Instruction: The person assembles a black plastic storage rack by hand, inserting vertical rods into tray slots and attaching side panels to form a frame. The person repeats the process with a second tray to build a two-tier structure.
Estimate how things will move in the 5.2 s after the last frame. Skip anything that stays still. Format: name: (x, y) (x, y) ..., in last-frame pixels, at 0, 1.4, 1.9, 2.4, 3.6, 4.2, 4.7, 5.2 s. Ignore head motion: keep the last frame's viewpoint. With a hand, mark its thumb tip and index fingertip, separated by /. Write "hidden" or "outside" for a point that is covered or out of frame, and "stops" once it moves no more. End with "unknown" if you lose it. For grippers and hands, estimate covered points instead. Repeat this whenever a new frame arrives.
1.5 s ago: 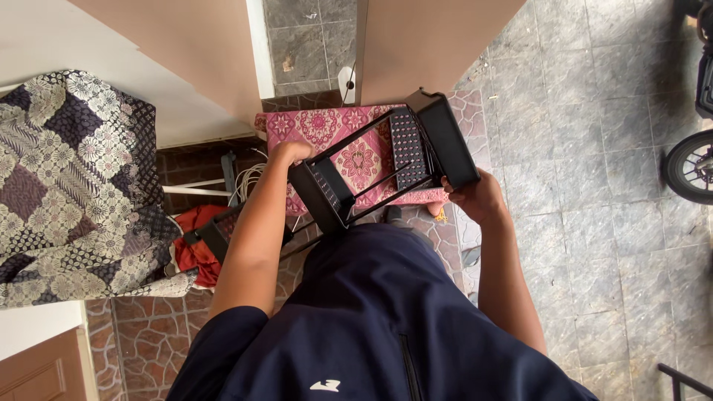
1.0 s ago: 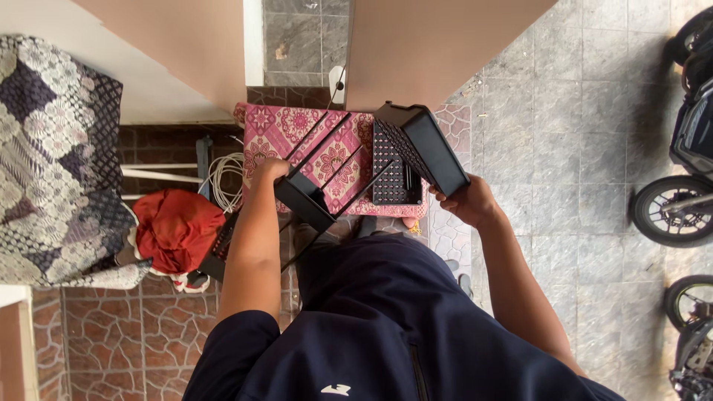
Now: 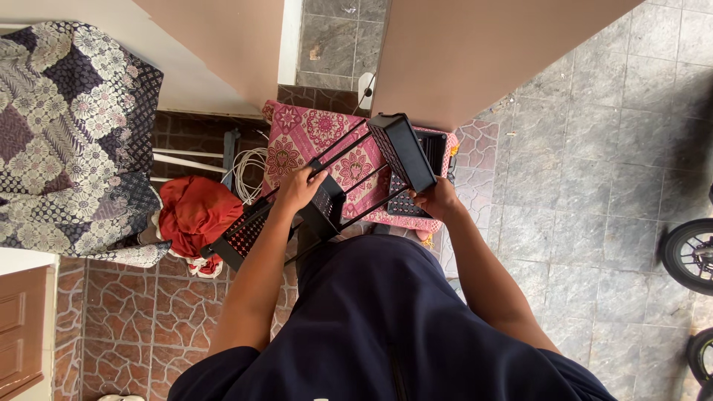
black plastic rack frame with rods: (317, 204) (303, 210) (304, 210) (305, 210) (302, 208) (301, 210) (302, 204) (301, 201)
black perforated plastic tray: (403, 151) (409, 150) (393, 158) (393, 161) (391, 157) (389, 156) (387, 156) (383, 147)
left hand: (326, 173)/(315, 180) (349, 155)/(344, 147) (374, 158)/(360, 126) (384, 158)/(367, 139) (356, 153)/(347, 156) (359, 151)/(346, 161) (373, 193)/(364, 187) (378, 193)/(375, 191)
right hand: (428, 177)/(411, 176) (424, 171)/(409, 180) (415, 175)/(405, 187) (418, 176)/(405, 185) (383, 163)/(401, 157) (382, 162)/(401, 163) (385, 153)/(402, 160) (397, 149)/(397, 150)

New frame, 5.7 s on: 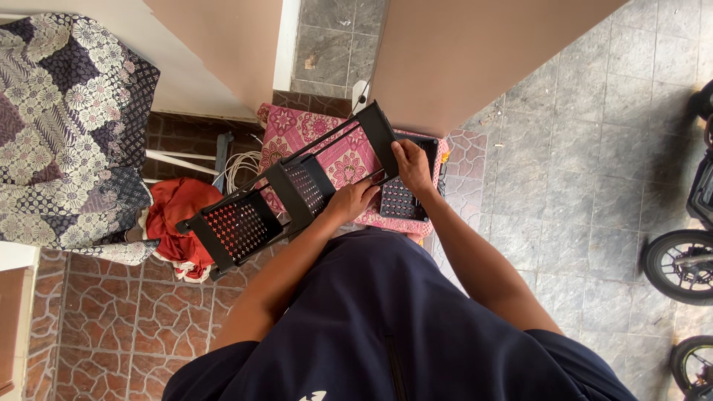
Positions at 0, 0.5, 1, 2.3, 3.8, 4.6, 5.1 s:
black plastic rack frame with rods: (299, 190) (300, 196) (297, 198) (332, 174) (297, 158) (295, 155) (302, 168)
black perforated plastic tray: (380, 138) (381, 141) (387, 150) (381, 106) (320, 102) (364, 98) (379, 101)
left hand: (377, 187)/(372, 188) (372, 182)/(368, 180) (350, 142)/(344, 135) (293, 153)/(298, 157) (277, 137)/(271, 135) (254, 131)/(252, 134) (292, 170)/(292, 184)
right hand: (394, 143)/(394, 151) (383, 139)/(387, 142) (393, 143)/(396, 151) (360, 196)/(367, 185) (391, 157)/(397, 148) (444, 149)/(435, 149) (427, 138)/(439, 126)

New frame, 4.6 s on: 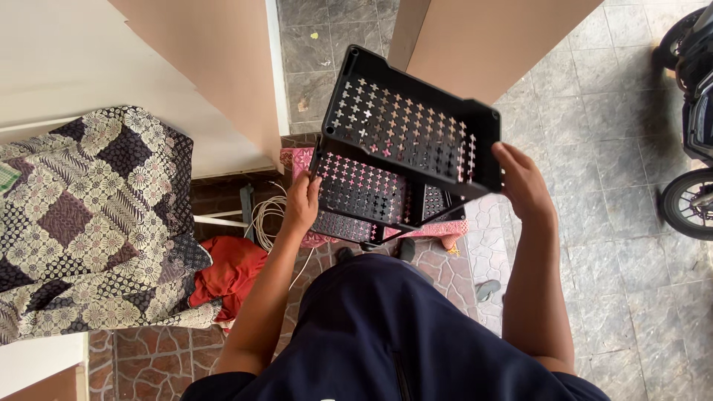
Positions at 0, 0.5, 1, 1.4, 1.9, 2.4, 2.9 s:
black plastic rack frame with rods: (362, 189) (377, 198) (384, 193) (388, 189) (390, 187) (392, 185) (398, 184)
black perforated plastic tray: (410, 123) (440, 120) (456, 118) (460, 115) (463, 112) (466, 108) (473, 110)
left hand: (319, 179)/(315, 181) (363, 204)/(360, 216) (391, 186)/(388, 193) (358, 169)/(363, 187) (366, 169)/(367, 187) (382, 175)/(378, 195) (386, 186)/(388, 199)
right hand: (502, 147)/(488, 149) (496, 140)/(502, 128) (417, 154)/(435, 150) (420, 141)/(442, 141) (426, 136)/(451, 138) (430, 137)/(452, 137) (433, 138)/(457, 137)

